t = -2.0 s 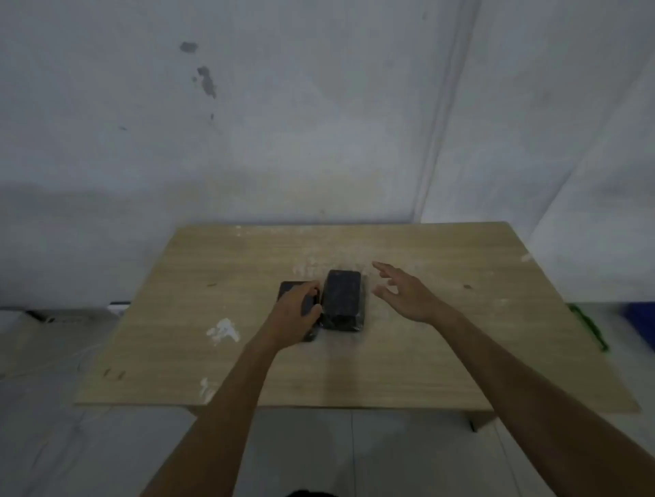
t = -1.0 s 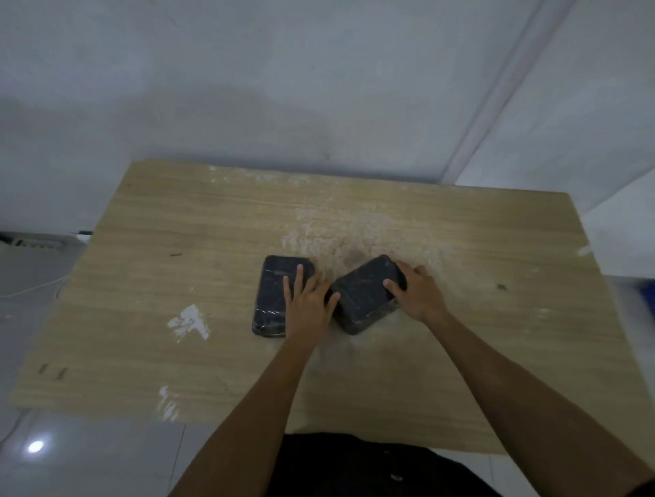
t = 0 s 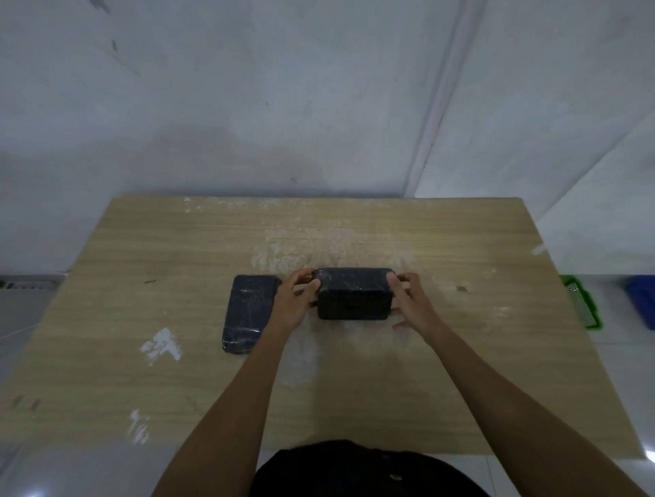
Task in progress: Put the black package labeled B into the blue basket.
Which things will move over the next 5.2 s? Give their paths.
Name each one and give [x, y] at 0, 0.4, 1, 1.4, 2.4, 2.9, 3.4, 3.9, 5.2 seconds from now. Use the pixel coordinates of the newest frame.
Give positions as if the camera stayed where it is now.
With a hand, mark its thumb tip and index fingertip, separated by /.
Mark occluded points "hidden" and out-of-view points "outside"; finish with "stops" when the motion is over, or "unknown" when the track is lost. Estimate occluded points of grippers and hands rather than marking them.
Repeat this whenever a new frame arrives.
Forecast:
black package labeled B: [354, 293] [352, 307] [352, 319] [369, 269] outside outside outside outside outside
left hand: [316, 281]/[314, 273] [313, 295]/[311, 302] [318, 323]/[314, 299] [330, 261]/[325, 243] [649, 273]/[638, 239] outside outside outside outside
right hand: [388, 275]/[392, 281] [386, 294]/[385, 293] [386, 323]/[388, 301] [407, 269]/[414, 253] outside outside outside outside outside

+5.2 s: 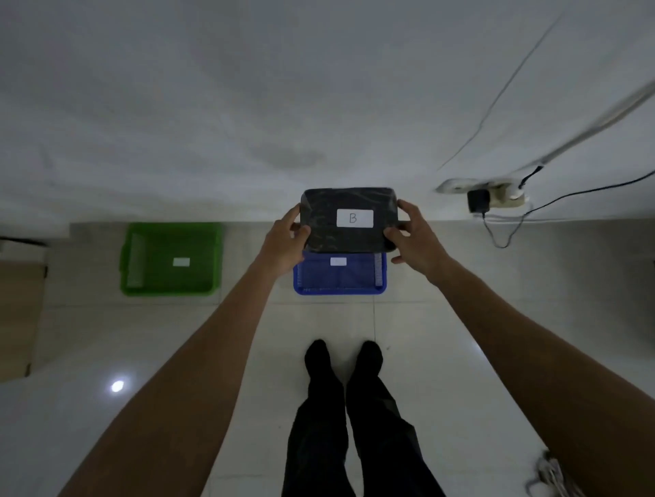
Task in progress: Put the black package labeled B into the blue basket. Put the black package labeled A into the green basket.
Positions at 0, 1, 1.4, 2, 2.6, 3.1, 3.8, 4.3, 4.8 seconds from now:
black package labeled B: [349, 220] [342, 243] [340, 244] [340, 247] [340, 247] [340, 247] hidden hidden hidden
left hand: [307, 223]/[301, 200] [325, 254]/[321, 236] [324, 251]/[315, 239] [297, 209]/[301, 192] outside unknown
right hand: [387, 228]/[396, 201] [361, 253]/[364, 237] [359, 252]/[368, 236] [372, 213]/[372, 189] [152, 315]/[141, 179] unknown

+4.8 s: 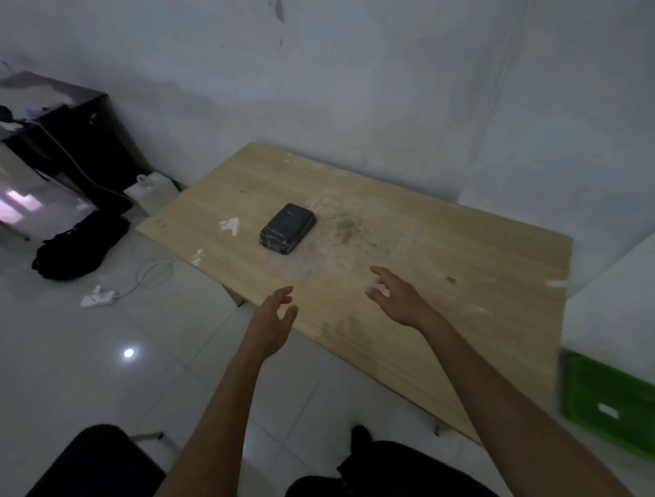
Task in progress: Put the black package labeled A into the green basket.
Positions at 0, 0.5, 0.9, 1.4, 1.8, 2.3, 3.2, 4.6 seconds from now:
black package labeled A: [288, 227] [288, 227] [292, 224] [314, 232] [320, 217] [314, 231] [311, 233] [364, 200]
left hand: [294, 306]/[292, 288] [262, 245]/[258, 233] [275, 226]/[268, 214] [289, 214]/[295, 207] [294, 195]/[299, 192] [289, 214]/[293, 211] [291, 233]/[281, 238] [330, 181]/[337, 170]
right hand: [365, 288]/[371, 268] [303, 225]/[313, 214] [298, 217]/[312, 204] [319, 227]/[340, 235] [326, 226]/[345, 220] [329, 232]/[334, 230] [314, 243]/[324, 238] [385, 204]/[403, 198]

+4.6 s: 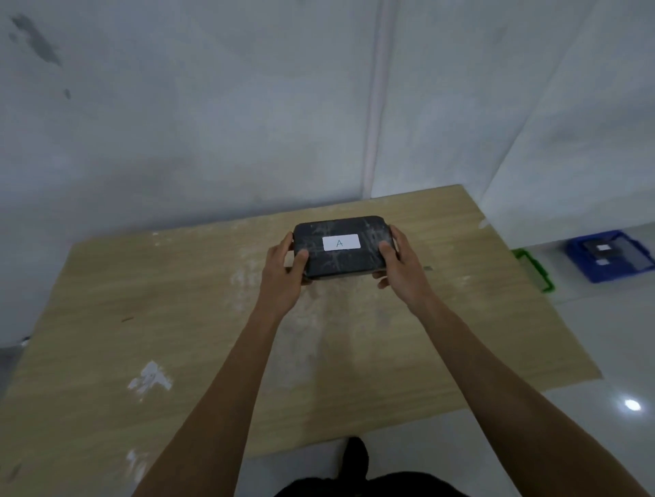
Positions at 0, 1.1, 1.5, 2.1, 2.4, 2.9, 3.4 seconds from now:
black package labeled A: [343, 247] outside outside outside [647, 165] [578, 211] [516, 266]
left hand: [301, 249]/[292, 231] [635, 248]/[604, 221] outside/[638, 184] [650, 162]/[631, 149] [632, 168]/[612, 159] [565, 215]/[551, 207] [506, 273]/[496, 265]
right hand: [382, 242]/[387, 225] outside outside outside outside [601, 211]/[591, 202] [532, 268]/[528, 257]

